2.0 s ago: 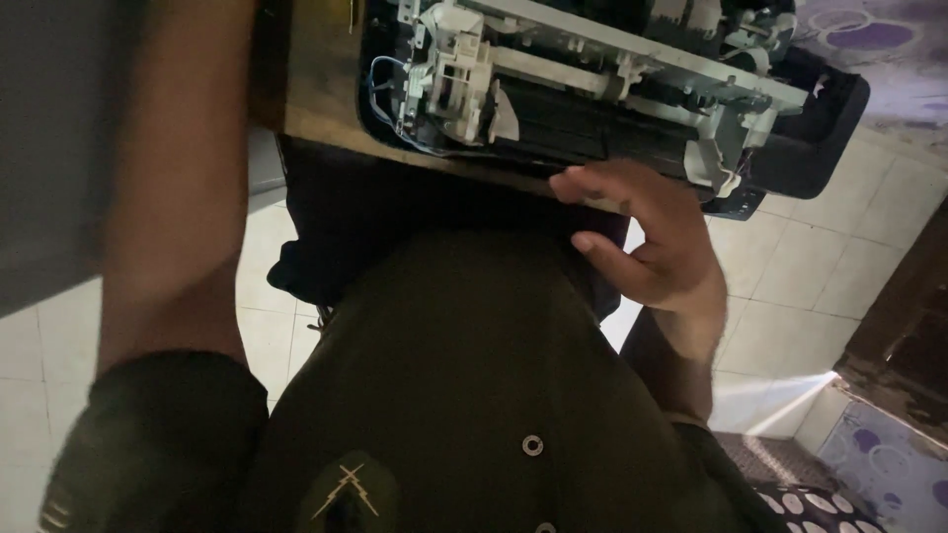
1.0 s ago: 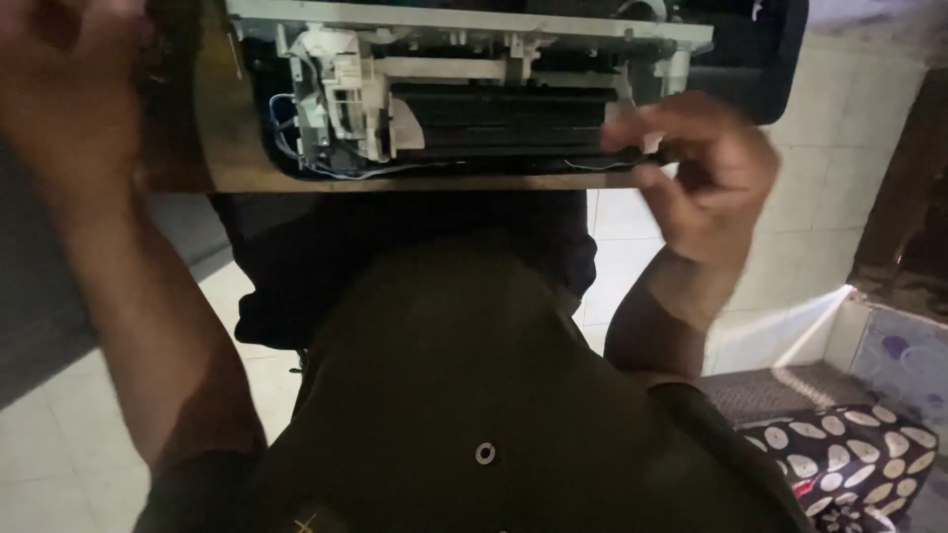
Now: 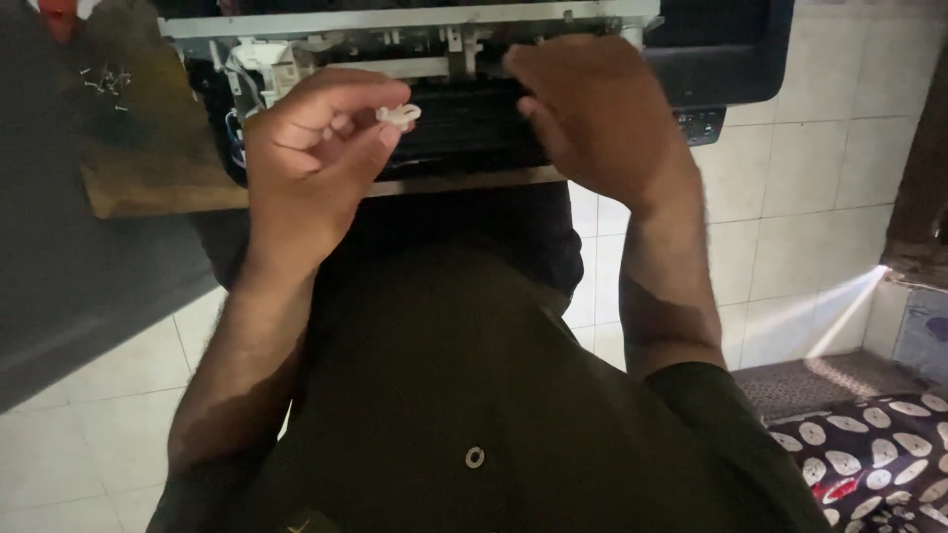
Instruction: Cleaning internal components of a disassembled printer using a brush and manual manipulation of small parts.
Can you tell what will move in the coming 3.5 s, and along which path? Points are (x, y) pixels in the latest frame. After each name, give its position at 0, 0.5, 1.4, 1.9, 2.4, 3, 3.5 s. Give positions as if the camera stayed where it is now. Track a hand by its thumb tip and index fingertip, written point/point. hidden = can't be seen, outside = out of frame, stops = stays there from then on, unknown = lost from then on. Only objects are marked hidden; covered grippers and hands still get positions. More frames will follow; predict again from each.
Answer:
disassembled printer chassis: (422, 67) (422, 67) (422, 67) (408, 54) (496, 84) (512, 92) (558, 113)
small white plastic clip: (397, 114) (408, 125) (56, 113) hidden hidden hidden hidden
left hand: (400, 118)/(403, 91) (401, 127)/(402, 96) (28, 105)/(38, 107) (210, 159)/(235, 173) (353, 236)/(352, 257) (265, 73)/(307, 56) (341, 168)/(340, 194)
right hand: (524, 100)/(514, 72) (530, 98)/(528, 92) (502, 163)/(493, 104) (447, 143)/(434, 126) (570, 160)/(559, 146) (597, 162)/(640, 124) (653, 135)/(749, 76)

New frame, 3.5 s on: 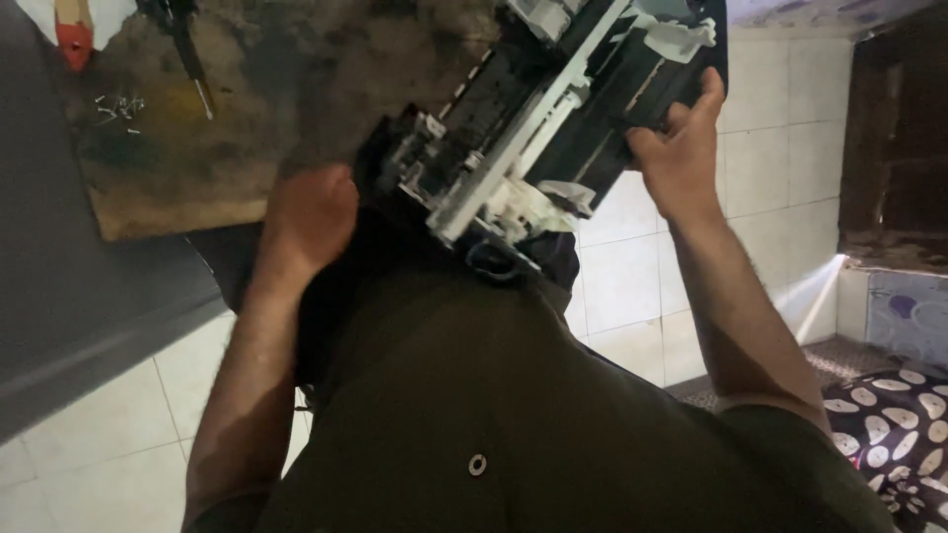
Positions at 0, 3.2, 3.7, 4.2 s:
disassembled printer chassis: (541, 118) hidden hidden (435, 97)
small white plastic clip: hidden (384, 261) (363, 217) (362, 173)
left hand: (343, 183)/(341, 208) (393, 268)/(394, 243) (376, 225)/(372, 190) (378, 182)/(349, 161)

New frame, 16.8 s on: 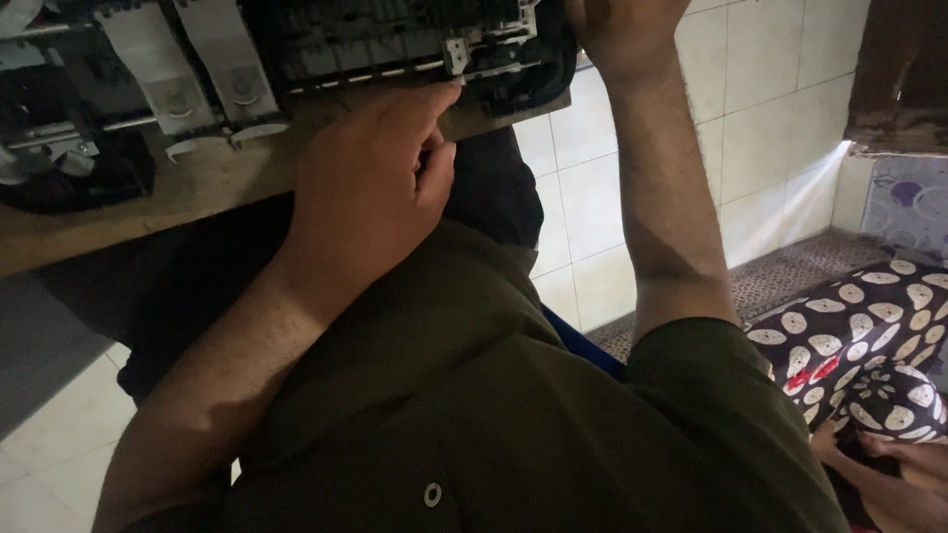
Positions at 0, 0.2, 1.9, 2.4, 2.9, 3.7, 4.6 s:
left hand: (443, 145)/(460, 93) (446, 143)/(461, 95) (436, 144)/(447, 93) (395, 169)/(396, 114) (280, 191)/(285, 153) outside outside

